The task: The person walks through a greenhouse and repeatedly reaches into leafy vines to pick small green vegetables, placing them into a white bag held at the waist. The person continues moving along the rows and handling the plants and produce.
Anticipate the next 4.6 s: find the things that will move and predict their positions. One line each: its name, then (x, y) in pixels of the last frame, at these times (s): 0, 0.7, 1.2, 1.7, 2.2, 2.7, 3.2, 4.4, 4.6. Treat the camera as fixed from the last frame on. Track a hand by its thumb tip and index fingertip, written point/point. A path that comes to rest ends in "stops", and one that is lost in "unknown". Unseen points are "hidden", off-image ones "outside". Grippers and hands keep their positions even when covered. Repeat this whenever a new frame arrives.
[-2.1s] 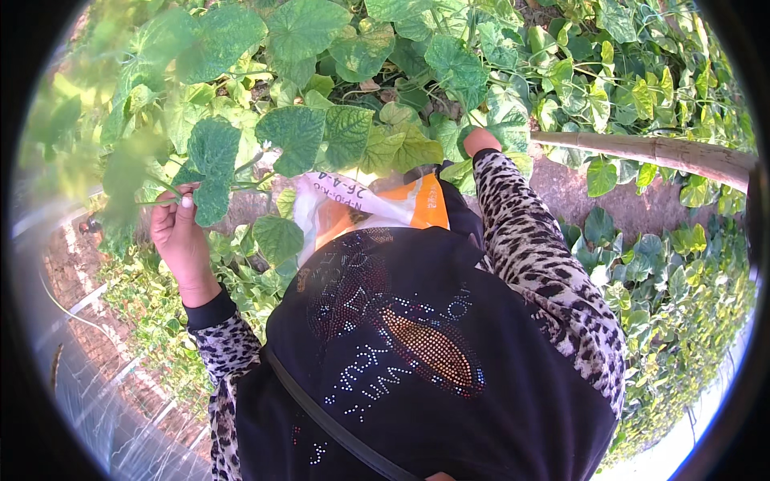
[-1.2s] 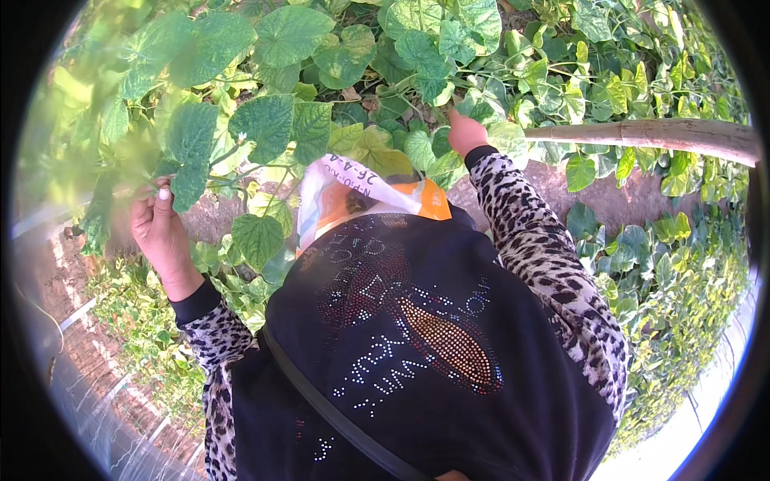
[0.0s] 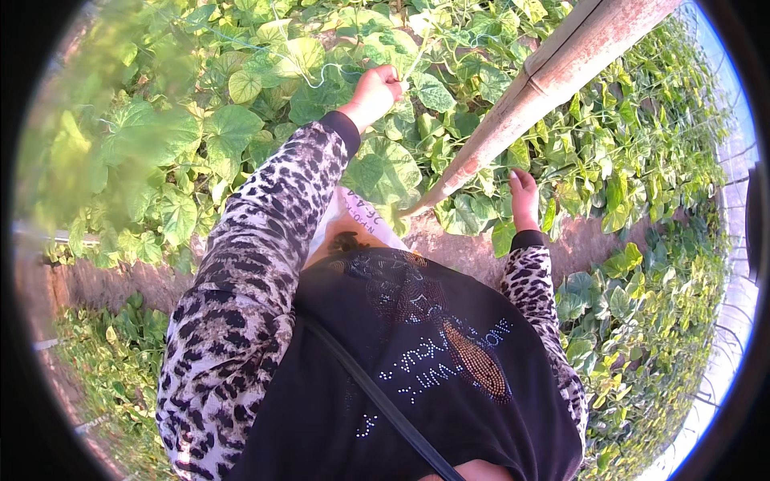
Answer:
leafy cucumber vine: (409, 75) (384, 89) (412, 107) (406, 110) (404, 104) (404, 107) (411, 108) (405, 102) (404, 99)
left hand: (408, 86)/(405, 84) (377, 91)/(381, 98) (401, 107)/(405, 99) (406, 106)/(406, 106) (396, 102)/(394, 104) (397, 104)/(394, 103) (404, 110)/(398, 108) stops
right hand: (512, 174)/(514, 169) (511, 13)/(499, 5) (418, 122)/(409, 132) (408, 125)/(414, 129) (409, 105)/(408, 99) (409, 106)/(406, 101) (408, 109)/(408, 93) (460, 60)/(464, 50) (428, 45)/(431, 26)

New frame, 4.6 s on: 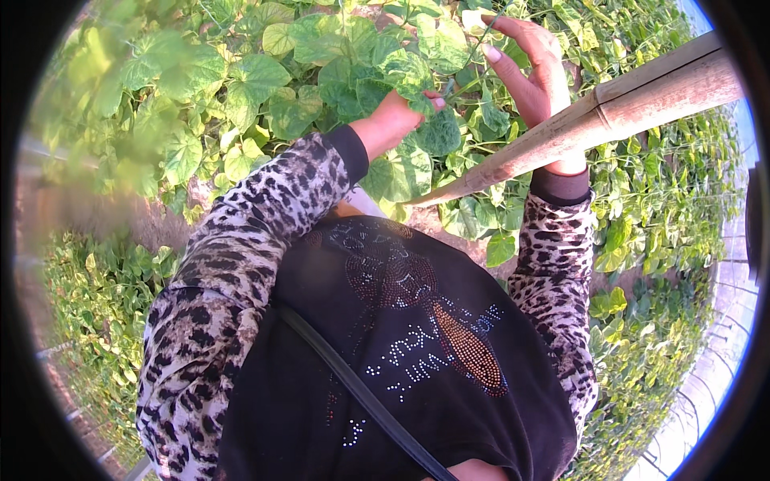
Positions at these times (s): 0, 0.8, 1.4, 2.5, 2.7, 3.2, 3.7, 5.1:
leafy cucumber vine: (448, 91) (448, 80) (377, 138) hidden hidden hidden hidden hidden
left hand: (445, 100)/(440, 101) (442, 97)/(436, 94) (329, 162)/(338, 150) (158, 197)/(163, 191) (164, 186)/(169, 180) (169, 175)/(174, 169) (168, 176)/(173, 171) (159, 203)/(162, 197)
right hand: (498, 46)/(509, 27) (496, 50)/(497, 51) (512, 207)/(511, 207) (393, 60)/(384, 51) (413, 68)/(407, 61) (350, 67)/(346, 61) (340, 77)/(347, 68) (362, 66)/(357, 60)

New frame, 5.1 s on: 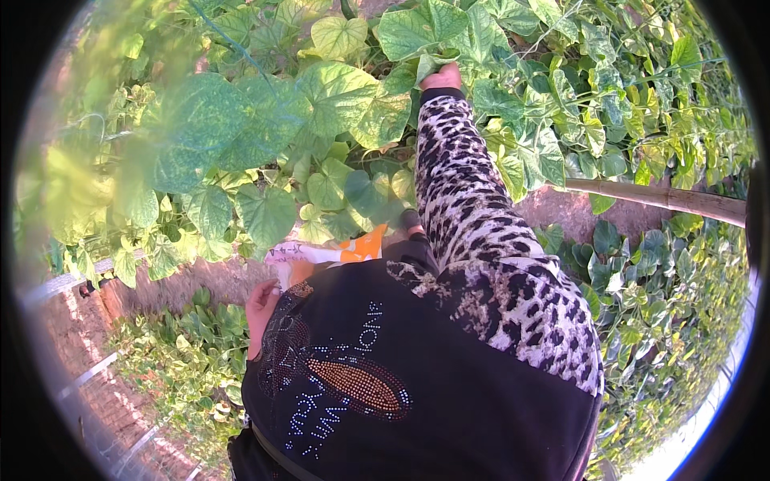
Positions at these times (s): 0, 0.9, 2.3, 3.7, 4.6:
leafy vine with small cucumbers: (247, 120) (247, 120) (247, 120) (247, 120) (191, 111)
left hand: (277, 290)/(276, 282) (308, 284)/(307, 278) (327, 320)/(328, 316) (231, 236)/(227, 220) (176, 148)/(177, 138)
right hand: (443, 51)/(434, 45) (448, 89)/(447, 76) (428, 159)/(429, 157) (363, 218)/(370, 207) (177, 136)/(188, 126)

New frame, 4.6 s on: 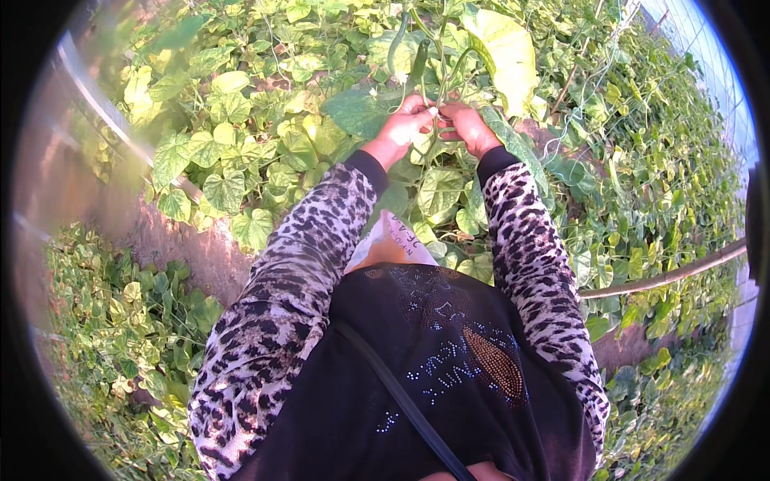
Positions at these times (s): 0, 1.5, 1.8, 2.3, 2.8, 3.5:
leafy vine with small cucumbers: (438, 102) (436, 71) (428, 74) (426, 87) (426, 62) (428, 67)
left hand: (434, 110)/(434, 105) (421, 106)/(421, 107) (416, 117)/(417, 105) (419, 140)/(420, 125) outside outside
right hand: (440, 105)/(434, 107) (471, 108)/(480, 112) (422, 188)/(423, 179) (416, 112)/(423, 112) (423, 109)/(428, 113) (412, 122)/(416, 124)

